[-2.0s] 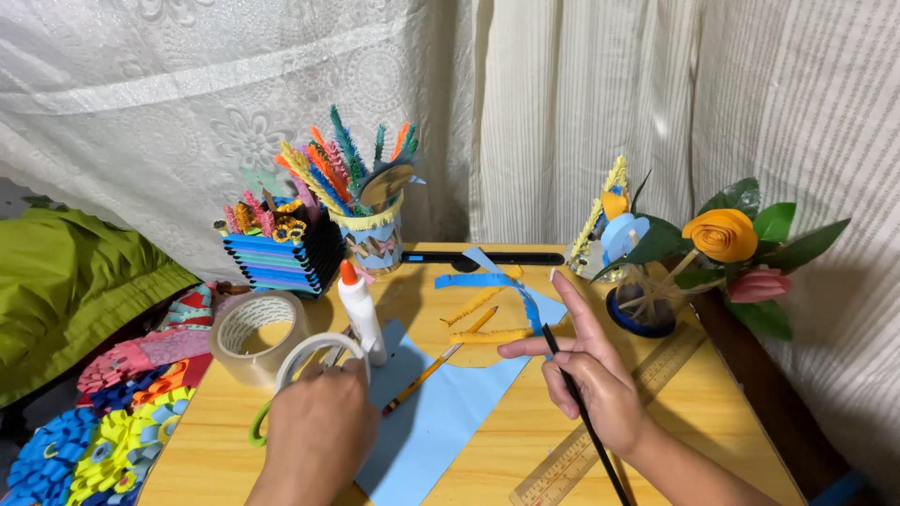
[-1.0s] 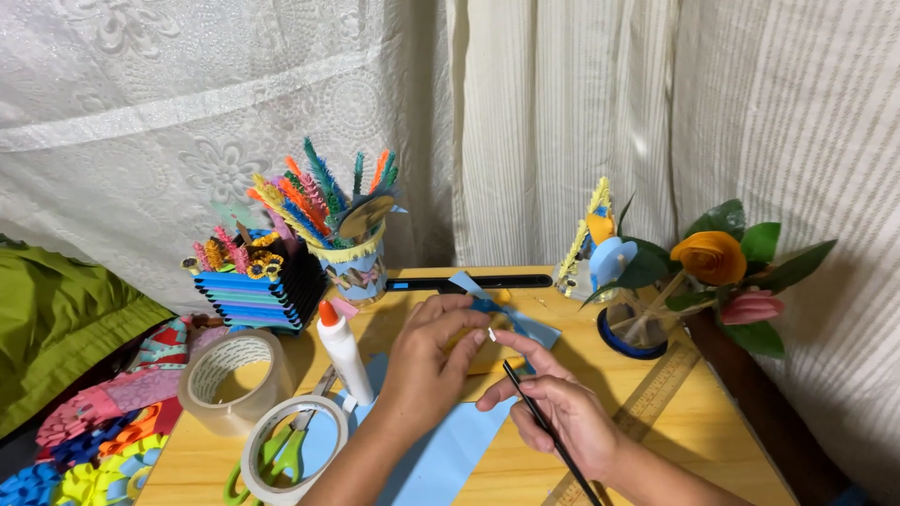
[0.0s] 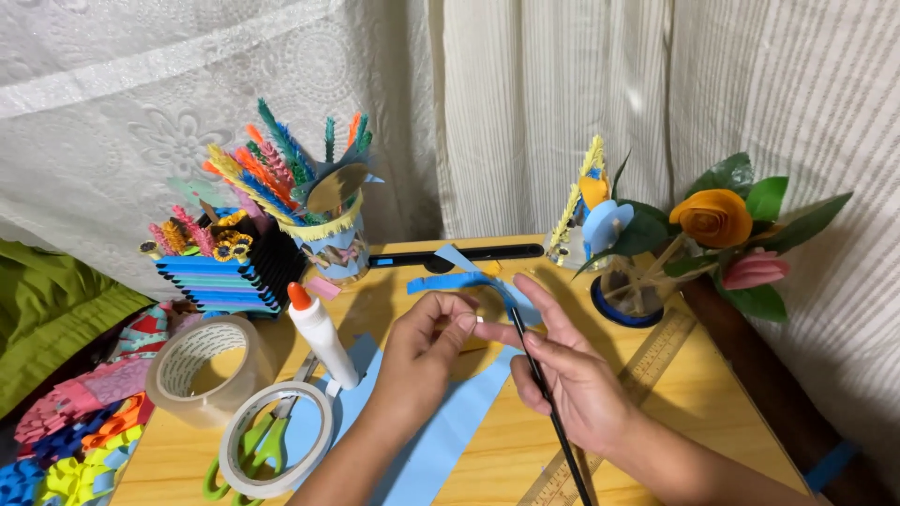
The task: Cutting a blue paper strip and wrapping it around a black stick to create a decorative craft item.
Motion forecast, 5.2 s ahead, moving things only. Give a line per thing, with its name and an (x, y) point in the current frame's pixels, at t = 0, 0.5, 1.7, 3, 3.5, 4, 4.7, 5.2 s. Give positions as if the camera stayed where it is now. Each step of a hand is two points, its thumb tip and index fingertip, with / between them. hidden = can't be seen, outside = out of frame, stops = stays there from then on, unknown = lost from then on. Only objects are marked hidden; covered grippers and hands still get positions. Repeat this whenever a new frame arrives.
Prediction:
thin black stick: (550, 406) (547, 399) (465, 334) (442, 341) (472, 350) (505, 347) (455, 354) (459, 359)
small white piece of tape: (480, 319) (477, 312) hidden hidden hidden (497, 304) (486, 292) (496, 302)
left hand: (471, 316)/(472, 326) (462, 313)/(474, 319) (475, 332)/(444, 289) (466, 333)/(449, 290) (490, 339)/(473, 291) (501, 346)/(492, 307) (498, 351)/(480, 300) (496, 350)/(490, 307)
right hand: (526, 338)/(515, 278) (526, 341)/(515, 277) (585, 313)/(547, 279) (584, 310)/(534, 285) (584, 321)/(552, 303) (560, 338)/(562, 325) (553, 346)/(555, 328) (580, 347)/(559, 322)

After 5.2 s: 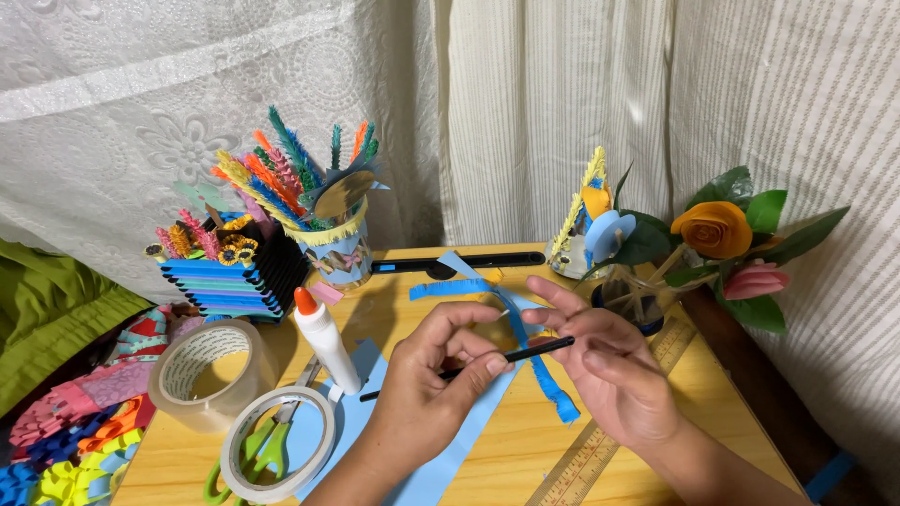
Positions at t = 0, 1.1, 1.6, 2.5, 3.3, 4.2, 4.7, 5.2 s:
thin black stick: (467, 368) (513, 368) (592, 401) (561, 412) (592, 397) (610, 399) (601, 400) (609, 399)
small white piece of tape: (503, 312) hidden (545, 341) (515, 343) (564, 352) (561, 369) (567, 368) (572, 358)
left hand: (503, 360)/(497, 316) (507, 357)/(500, 303) (521, 368)/(534, 345) (502, 367)/(506, 345) (518, 381)/(556, 352) (531, 396)/(557, 368) (525, 381)/(564, 368) (519, 388)/(561, 356)
right hand: (587, 358)/(567, 333) (533, 365)/(523, 353) (573, 341)/(565, 343) (542, 373)/(517, 332) (565, 359)/(551, 354) (561, 371)/(557, 378) (568, 368)/(568, 373) (573, 360)/(573, 363)

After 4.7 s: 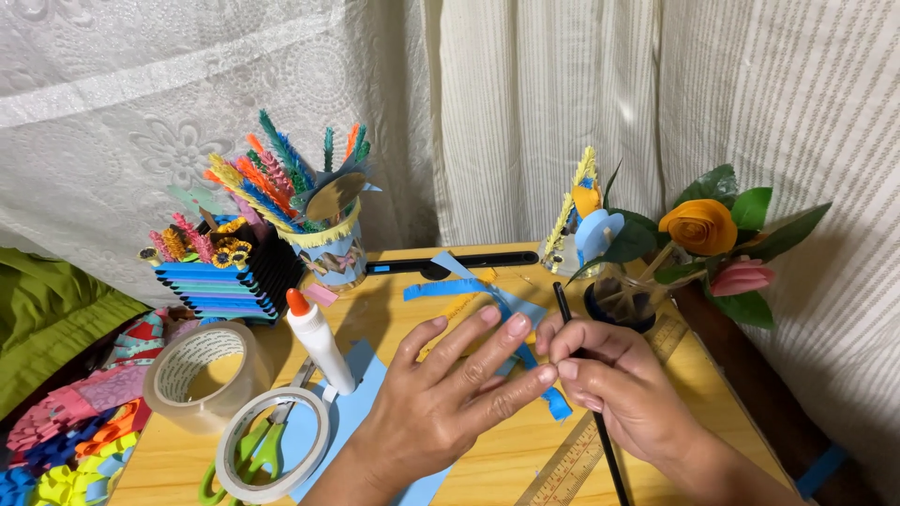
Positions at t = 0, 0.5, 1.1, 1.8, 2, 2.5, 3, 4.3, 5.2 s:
thin black stick: (592, 398) (599, 397) (577, 391) (564, 391) (566, 392) (562, 385) (563, 381) (565, 381) (558, 410)
small white piece of tape: (555, 367) (558, 358) (516, 380) (493, 473) stops
left hand: (516, 380)/(553, 366) (510, 387)/(550, 355) (491, 372)/(511, 325) (492, 379)/(518, 330) (491, 378)/(517, 328) (490, 384)/(512, 318) (498, 395)/(511, 309) (499, 409)/(514, 310) (518, 377)/(522, 354)
right hand: (559, 367)/(559, 371) (564, 359)/(564, 362) (532, 378)/(513, 382) (550, 385)/(542, 401) (544, 382)/(544, 370) (544, 361)/(537, 321) (544, 359)/(533, 319) (552, 358)/(536, 311) (541, 369)/(523, 320)

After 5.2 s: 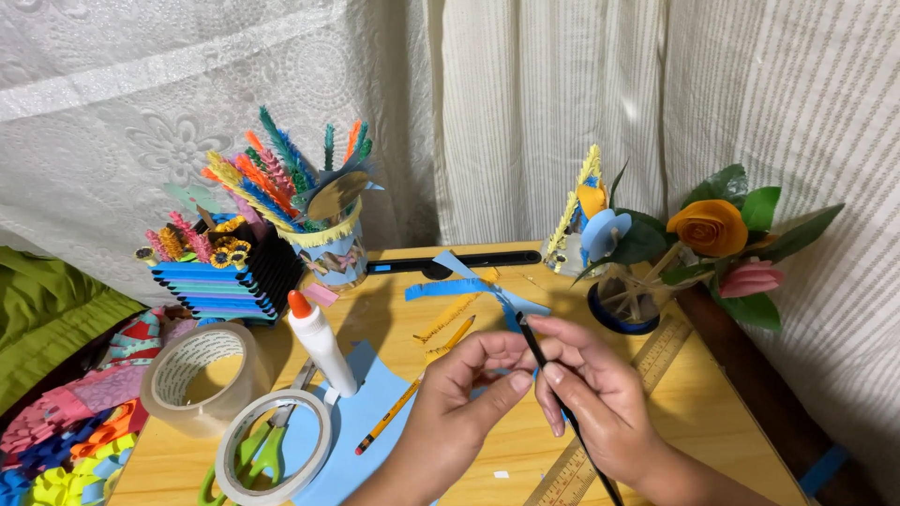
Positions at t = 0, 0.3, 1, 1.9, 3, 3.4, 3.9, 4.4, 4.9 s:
thin black stick: (568, 410) (544, 405) (555, 420) (425, 390) (430, 394) (487, 401) (464, 399) (503, 401) (581, 363)
left hand: (527, 377)/(530, 354) (510, 365)/(518, 363) (528, 376)/(529, 358) (440, 312)/(446, 288) (454, 320)/(452, 305) (489, 341)/(467, 334) (478, 339)/(482, 327) (501, 351)/(472, 359) (518, 396)/(562, 358)
right hand: (550, 369)/(532, 319) (532, 398)/(515, 349) (532, 379)/(531, 321) (553, 326)/(560, 319) (549, 356)/(522, 347) (551, 362)/(507, 367) (550, 348)/(509, 338) (509, 397)/(504, 380) (568, 341)/(564, 339)

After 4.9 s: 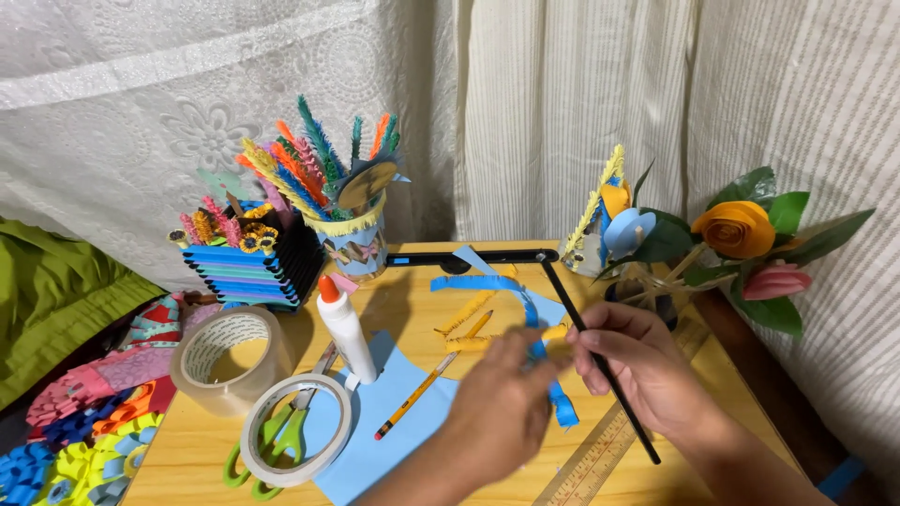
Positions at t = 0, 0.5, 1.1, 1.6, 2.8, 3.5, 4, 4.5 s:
thin black stick: (599, 360) (581, 360) (577, 374) (579, 368) (579, 382) (595, 366) (587, 373) (588, 377)
fringed blue paper strip: (532, 313) (523, 320) (500, 350) (518, 367) (516, 402) (472, 429) (494, 440) (452, 435)
left hand: (534, 391)/(579, 355) (517, 347)/(522, 340) (499, 418)/(515, 428) (524, 381)/(501, 383) (496, 337)/(499, 376) (506, 398)/(472, 394) (533, 394)/(521, 381) (501, 340)/(495, 338)
right hand: (586, 338)/(583, 336) (566, 327)/(549, 342) (539, 363)/(514, 347) (546, 342)/(520, 346) (549, 380)/(506, 381) (564, 359)/(528, 348) (537, 375)/(528, 370) (578, 339)/(543, 319)

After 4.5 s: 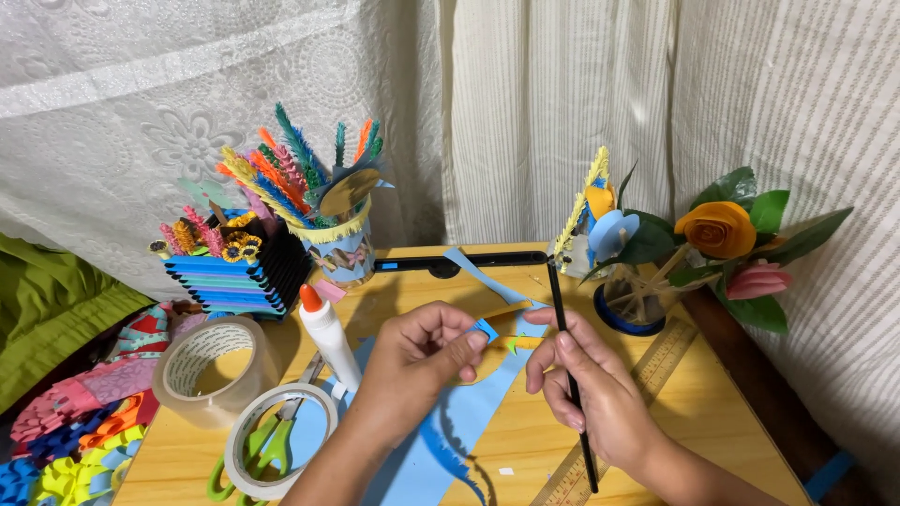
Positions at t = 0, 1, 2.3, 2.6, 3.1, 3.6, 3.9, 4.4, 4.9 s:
thin black stick: (572, 377) (557, 415) (554, 407) (554, 408) (551, 405) (549, 404) (553, 398) (554, 407) (553, 417)
left hand: (484, 341)/(478, 340) (476, 333)/(473, 336) (484, 349)/(480, 350) (485, 350)/(481, 350) (487, 346)/(483, 350) (486, 344)/(477, 341) (498, 358)/(488, 342) (495, 353)/(482, 363) (500, 354)/(487, 366)
right hand: (561, 338)/(528, 319) (531, 373)/(508, 343) (523, 395)/(507, 353) (523, 393)/(505, 351) (519, 389)/(500, 346) (523, 386)/(502, 342) (523, 387)/(509, 335) (530, 388)/(517, 337) (537, 388)/(519, 338)

